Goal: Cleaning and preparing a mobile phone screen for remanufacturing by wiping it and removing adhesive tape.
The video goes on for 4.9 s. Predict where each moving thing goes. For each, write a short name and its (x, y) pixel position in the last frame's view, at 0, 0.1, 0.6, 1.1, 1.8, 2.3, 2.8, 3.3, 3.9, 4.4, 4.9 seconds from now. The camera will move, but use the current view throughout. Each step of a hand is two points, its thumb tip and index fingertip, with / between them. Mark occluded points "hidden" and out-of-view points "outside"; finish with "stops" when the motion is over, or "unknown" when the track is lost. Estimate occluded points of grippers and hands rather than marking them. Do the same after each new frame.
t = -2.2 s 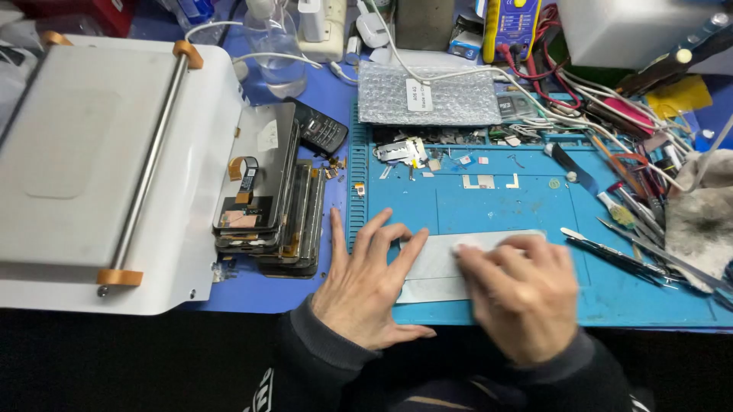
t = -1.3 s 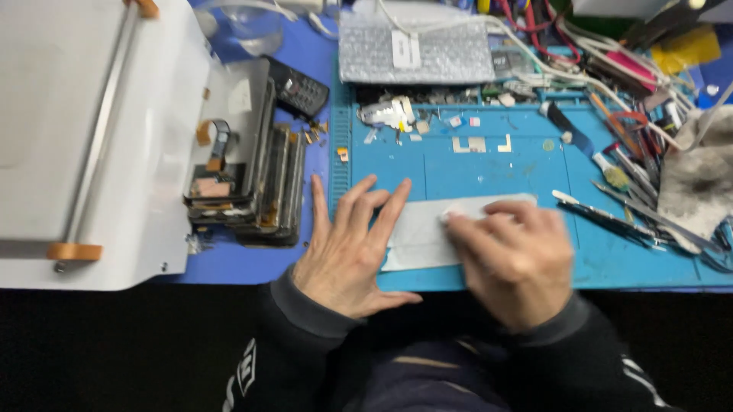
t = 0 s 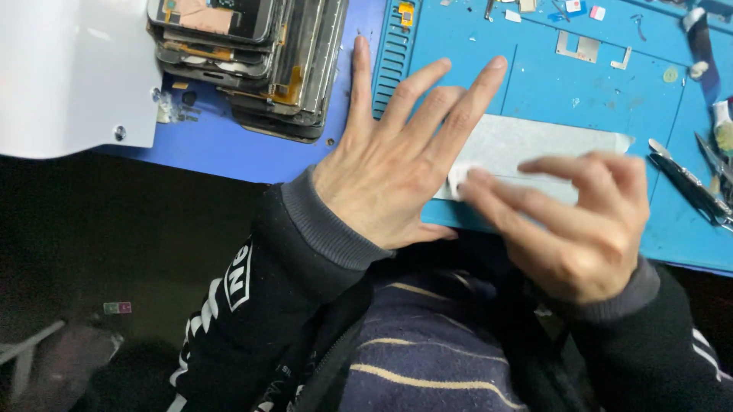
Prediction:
small white scraper with holes: (460, 181) (468, 150) (466, 174) (618, 194) (577, 203) (499, 199) (569, 197) (468, 193) (462, 191) (476, 189) (502, 190)
left hand: (462, 237)/(489, 64) (456, 233)/(489, 63) (458, 239)/(493, 67) (466, 245)/(493, 73) (465, 243)/(492, 72) (463, 243)/(485, 72) (459, 242)/(494, 84) (453, 232)/(475, 108) stops
right hand: (498, 187)/(464, 166) (504, 185)/(473, 158) (495, 199)/(465, 171) (626, 204)/(660, 178) (611, 226)/(598, 206) (532, 223)/(512, 204) (601, 228)/(578, 200) (505, 222)/(480, 199) (502, 226)/(478, 196) (517, 222)/(489, 192) (541, 224)/(516, 194)

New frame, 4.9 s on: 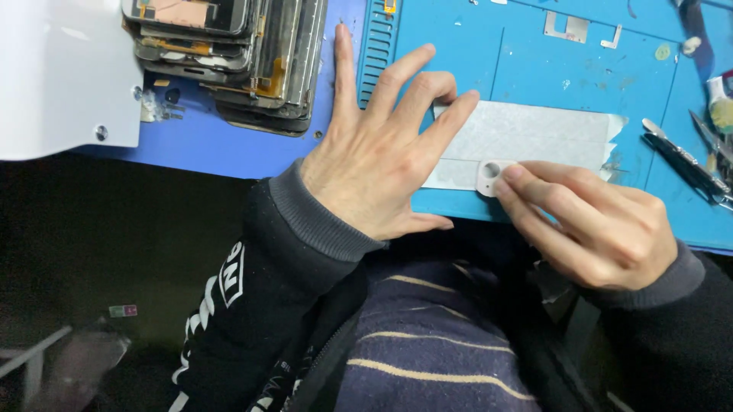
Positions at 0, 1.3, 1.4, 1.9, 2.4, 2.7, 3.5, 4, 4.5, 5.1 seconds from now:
phone screen covered in masking tape: (519, 144) (516, 144) (517, 145) (523, 154) (538, 153) (545, 154) (546, 152) (541, 159) (542, 150) (522, 144)
small white scraper with holes: (493, 177) (502, 166) (464, 173) (549, 183) (524, 182) (573, 182) (533, 183) (615, 188) (580, 171) (486, 153)
left hand: (447, 226)/(466, 92) (446, 229)/(464, 95) (445, 228)/(463, 97) (445, 227)/(476, 97) (448, 229)/(485, 97) (455, 236)/(491, 94) (459, 233)/(491, 94) (452, 239)/(489, 102) (451, 229)/(490, 92) (445, 235)/(469, 50)
right hand: (533, 210)/(506, 181) (549, 206)/(513, 169) (503, 204)/(476, 176) (587, 221)/(561, 185) (557, 223)/(536, 188) (596, 212)/(580, 183) (560, 222)/(551, 192) (647, 228)/(631, 189) (621, 206)/(605, 173) (523, 190)/(492, 152)

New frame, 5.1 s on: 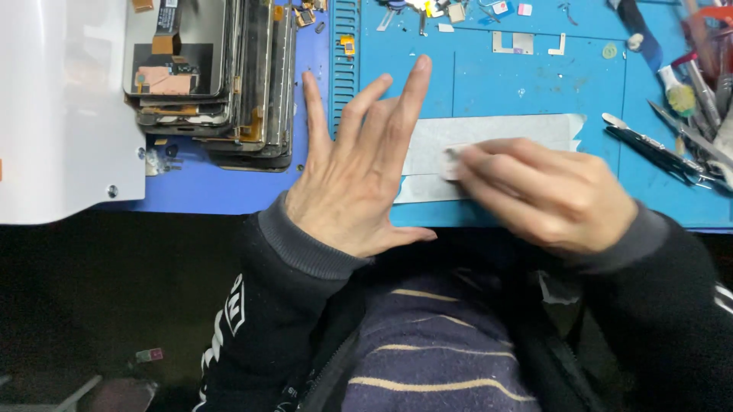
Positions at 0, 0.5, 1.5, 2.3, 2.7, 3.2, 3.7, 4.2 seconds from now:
phone screen covered in masking tape: (483, 151) (467, 160) (462, 163) (483, 158) (471, 162) (480, 158) (484, 158) (514, 151)
small white scraper with holes: (455, 162) (491, 145) (427, 128) (505, 179) (448, 143) (473, 164) (465, 143) (479, 182)
left hand: (431, 243)/(415, 76) (445, 247)/(402, 76) (445, 246)/(410, 71) (444, 245)/(412, 73) (442, 243)/(413, 70) (444, 245)/(415, 75) (444, 238)/(422, 64) (451, 238)/(439, 53)
right hand: (495, 193)/(459, 162) (531, 169)/(501, 146) (459, 157)/(431, 132) (542, 209)/(509, 178) (487, 163)/(454, 134) (514, 191)/(476, 161) (497, 182)/(469, 142) (501, 213)/(485, 180)

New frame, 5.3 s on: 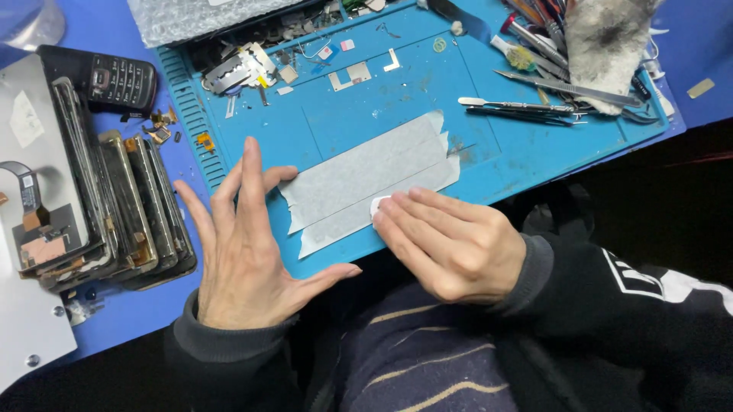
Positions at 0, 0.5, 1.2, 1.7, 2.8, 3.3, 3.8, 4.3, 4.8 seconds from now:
phone screen covered in masking tape: (369, 183) (369, 185) (370, 183) (371, 183) (381, 189) (373, 201) (389, 218) (381, 207) (398, 157)
small white scraper with holes: (379, 207) (386, 204) (423, 196) (434, 174) (548, 129) stops
left hand: (358, 277)/(242, 147) (357, 281)/(242, 150) (358, 279)/(242, 150) (358, 281)/(245, 153) (349, 249)/(282, 152) (363, 244)/(296, 182) (357, 257)/(332, 220) (444, 265)/(415, 171) (449, 255)/(476, 221)
right hand: (397, 236)/(381, 208) (404, 233)/(386, 207) (447, 222)/(425, 193) (450, 213)/(436, 172) (491, 161)/(481, 127) (453, 182)/(443, 153) (429, 189)/(420, 163) (484, 172)/(492, 150) (514, 165)/(529, 141)

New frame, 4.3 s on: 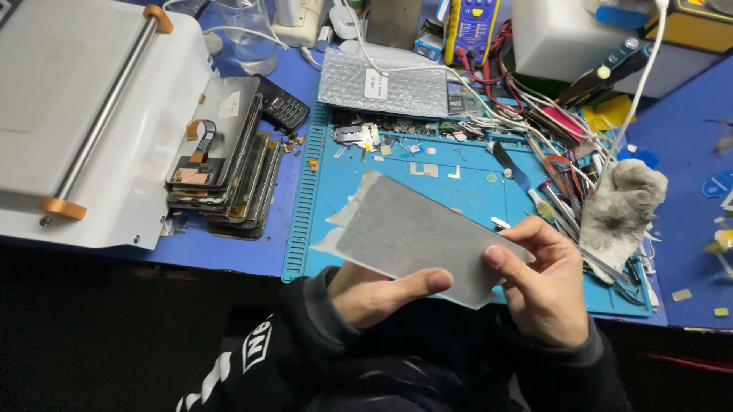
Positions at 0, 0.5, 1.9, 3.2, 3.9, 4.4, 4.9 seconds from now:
phone screen covered in masking tape: (415, 240) (438, 214) (421, 233) stops
thin metal razor blade: hidden hidden (600, 251) (519, 258) (513, 270) (509, 278) (516, 271)
left hand: (443, 280)/(447, 221) (449, 289)/(476, 286) (447, 248)/(454, 226) (440, 236)/(466, 228) (442, 241)/(468, 231) (440, 238)/(464, 228) (436, 238)/(459, 229)
right hand: (493, 252)/(504, 241) (514, 250)/(529, 240) (610, 263)/(618, 261) (519, 247)/(510, 251) (509, 259)/(503, 257) (505, 267)/(501, 262) (512, 260)/(506, 258)

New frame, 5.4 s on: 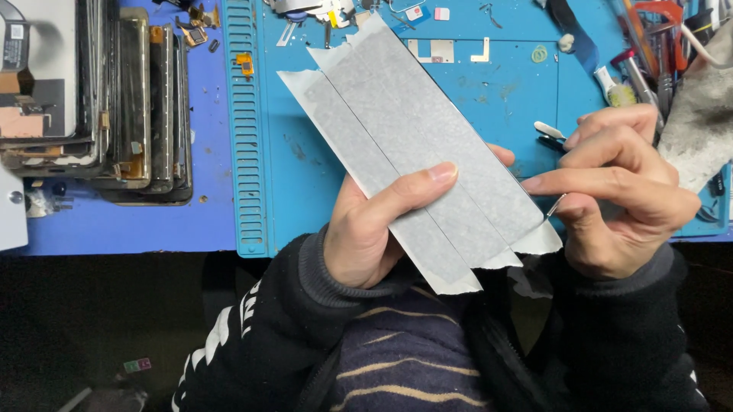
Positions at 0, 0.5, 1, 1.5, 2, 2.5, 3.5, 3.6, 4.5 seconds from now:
thin metal razor blade: (554, 207) (556, 209) (566, 201) (564, 209) (569, 207) (559, 210) (551, 217) (550, 216) (545, 220)
left hand: (443, 172)/(479, 143) (443, 175)/(479, 143) (445, 175)/(481, 145) (451, 177)/(484, 149) (455, 179)/(488, 154) (458, 178)/(487, 157) stops
right hand: (549, 205)/(540, 179) (543, 214)/(543, 179) (561, 180)/(555, 174) (557, 190)/(547, 182) (567, 185)/(557, 176) (556, 199)/(548, 179) (533, 203)/(545, 187) (531, 206)/(540, 187) (532, 201)/(537, 188)

